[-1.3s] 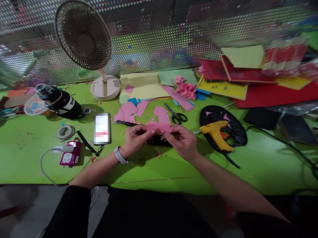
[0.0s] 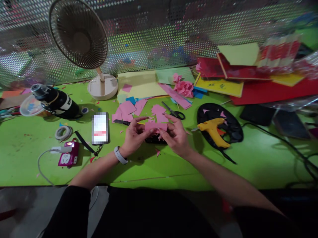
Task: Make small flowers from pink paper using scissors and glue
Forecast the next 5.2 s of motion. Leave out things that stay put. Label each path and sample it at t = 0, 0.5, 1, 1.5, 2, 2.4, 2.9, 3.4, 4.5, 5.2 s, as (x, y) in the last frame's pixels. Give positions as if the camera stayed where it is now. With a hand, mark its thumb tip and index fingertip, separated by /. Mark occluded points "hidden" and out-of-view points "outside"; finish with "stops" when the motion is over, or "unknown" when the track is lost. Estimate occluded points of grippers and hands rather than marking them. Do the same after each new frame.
pink paper piece: (156, 126) (154, 128) (157, 130) (151, 123) (152, 130) (166, 115) (153, 125) (154, 131) (157, 129) (158, 133)
left hand: (154, 131)/(147, 119) (156, 135)/(153, 120) (155, 136)/(153, 121) (149, 130)/(147, 117) (154, 137)/(153, 118) (145, 124)/(144, 112) (150, 123)/(147, 128) (156, 133)/(151, 136) (158, 134)/(162, 133) (160, 136)/(161, 139)
right hand: (159, 131)/(163, 116) (158, 132)/(159, 118) (158, 136)/(159, 113) (170, 127)/(166, 108) (160, 134)/(153, 124) (171, 123)/(169, 111) (167, 134)/(159, 123) (159, 137)/(153, 136) (160, 132)/(161, 132) (161, 131)/(167, 135)

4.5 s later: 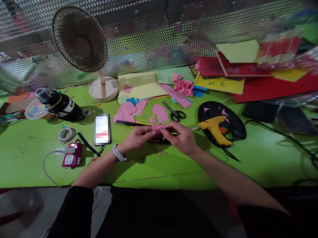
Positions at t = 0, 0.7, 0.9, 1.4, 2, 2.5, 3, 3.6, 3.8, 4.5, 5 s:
pink paper piece: (158, 129) (159, 133) (160, 134) (158, 138) (158, 139) (144, 121) (135, 118) hidden hidden hidden hidden
pink paper piece: (159, 110) (159, 110) (159, 110) (159, 110) (159, 110) (159, 110) (162, 114) (153, 125) (148, 121) stops
left hand: (159, 133)/(163, 132) (161, 135)/(162, 138) (162, 136)/(163, 140) (163, 145)/(162, 147) (164, 146)/(162, 149) (146, 124)/(145, 128) (136, 115)/(131, 117) (151, 122)/(151, 121) (148, 120)/(146, 124) (149, 122)/(151, 124) (151, 126)/(154, 123)
right hand: (161, 131)/(162, 131) (162, 131)/(168, 134) (161, 132)/(169, 135) (160, 139)/(166, 144) (158, 139)/(164, 145) (157, 120)/(161, 123) (162, 120)/(163, 117) (157, 121)/(151, 108) (159, 121)/(151, 111) (152, 127)/(151, 126) (154, 120)/(155, 121)

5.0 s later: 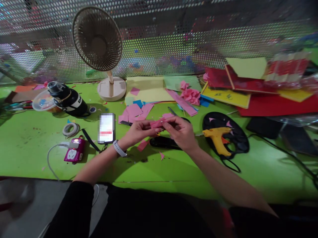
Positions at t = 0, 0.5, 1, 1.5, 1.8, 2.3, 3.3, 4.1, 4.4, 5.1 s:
pink paper piece: (157, 124) (156, 125) (156, 125) (159, 124) (159, 124) (161, 129) (160, 128) (156, 125) (156, 129) (159, 127)
left hand: (160, 129)/(162, 126) (160, 130)/(161, 128) (160, 130)/(161, 129) (160, 129)/(159, 129) (159, 129)/(159, 130) (161, 133)/(160, 135) (157, 129)/(154, 132) (154, 126)/(153, 129) (156, 129)/(152, 132) (158, 129)/(158, 132)
right hand: (162, 124)/(163, 125) (161, 125)/(162, 125) (161, 125)/(162, 125) (161, 125)/(162, 126) (162, 124)/(164, 124) (159, 128)/(166, 134) (158, 130)/(162, 134) (161, 133)/(155, 132) (160, 134)/(155, 134) (161, 128)/(161, 129)

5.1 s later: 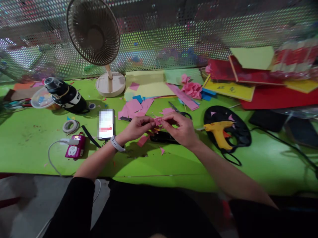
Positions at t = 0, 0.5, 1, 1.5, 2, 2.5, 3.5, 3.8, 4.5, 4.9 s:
pink paper piece: (158, 122) (158, 122) (157, 122) (157, 125) (159, 126) (158, 126) (145, 112) (140, 106) (146, 108) (147, 109)
black-handled scissors: (180, 114) (180, 114) (180, 114) (180, 114) (180, 114) (180, 114) (181, 114) (185, 111) (160, 122) (160, 123)
left hand: (157, 124)/(157, 127) (157, 127)/(158, 127) (158, 126)/(159, 128) (158, 128)/(158, 131) (161, 131)/(159, 135) (160, 131)/(157, 134) (146, 111)/(144, 112) (142, 105)/(140, 108) (148, 111)/(145, 113) (149, 111)/(147, 115)
right hand: (161, 122)/(161, 123) (161, 123)/(160, 124) (160, 124)/(160, 125) (158, 124)/(163, 131) (159, 125)/(164, 133) (159, 125)/(162, 131) (180, 121)/(184, 118) (184, 118)/(188, 115) (158, 132)/(161, 127) (156, 134)/(162, 129)

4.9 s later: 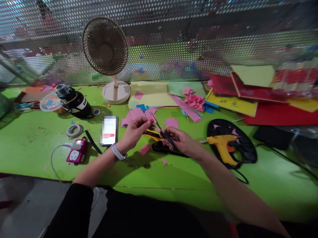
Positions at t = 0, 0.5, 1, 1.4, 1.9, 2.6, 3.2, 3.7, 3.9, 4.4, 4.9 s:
black-handled scissors: (163, 133) (164, 133) (163, 133) (163, 133) (163, 133) (163, 134) (164, 134) (164, 134) (163, 134) (164, 133) (173, 122)
right hand: (159, 144)/(165, 138) (159, 143)/(165, 138) (159, 141)/(166, 138) (158, 142)/(165, 139) (159, 140)/(166, 139) (159, 142)/(167, 140) (160, 141)/(167, 140) (160, 142)/(167, 140) (160, 142)/(167, 140) (160, 141)/(168, 139) (169, 129)/(173, 130)

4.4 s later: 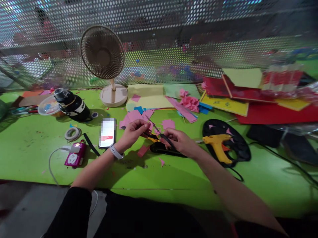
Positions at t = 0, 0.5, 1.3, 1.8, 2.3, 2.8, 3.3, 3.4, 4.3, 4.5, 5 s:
pink paper piece: hidden hidden hidden hidden hidden (142, 126) (143, 121) (148, 121) (152, 123) (156, 123) (159, 114)
pink paper piece: (150, 125) (148, 123) (146, 122) (145, 120) (150, 127) (163, 133) (163, 136) stops
black-handled scissors: (161, 134) (170, 123) (170, 128) (168, 130) (168, 127) (168, 124) (168, 124) (168, 124) (171, 128) (171, 127) (176, 121)
left hand: (151, 124)/(148, 128) (149, 123)/(146, 125) (145, 120)/(144, 123) (137, 116)/(141, 117) (150, 128)/(149, 123) (145, 125)/(144, 120) (144, 122)/(145, 123) (148, 124)/(151, 123) (155, 125)/(151, 127) (158, 126)/(153, 128) (162, 116)/(157, 119)
right hand: (157, 142)/(165, 140) (165, 130)/(170, 131) (172, 131)/(176, 130) (166, 128)/(170, 130) (152, 131)/(153, 127) (160, 129)/(162, 131) (158, 128)/(158, 128) (154, 131)/(154, 125) (175, 132)/(178, 129) (173, 135)/(174, 131) (173, 129)/(177, 126)

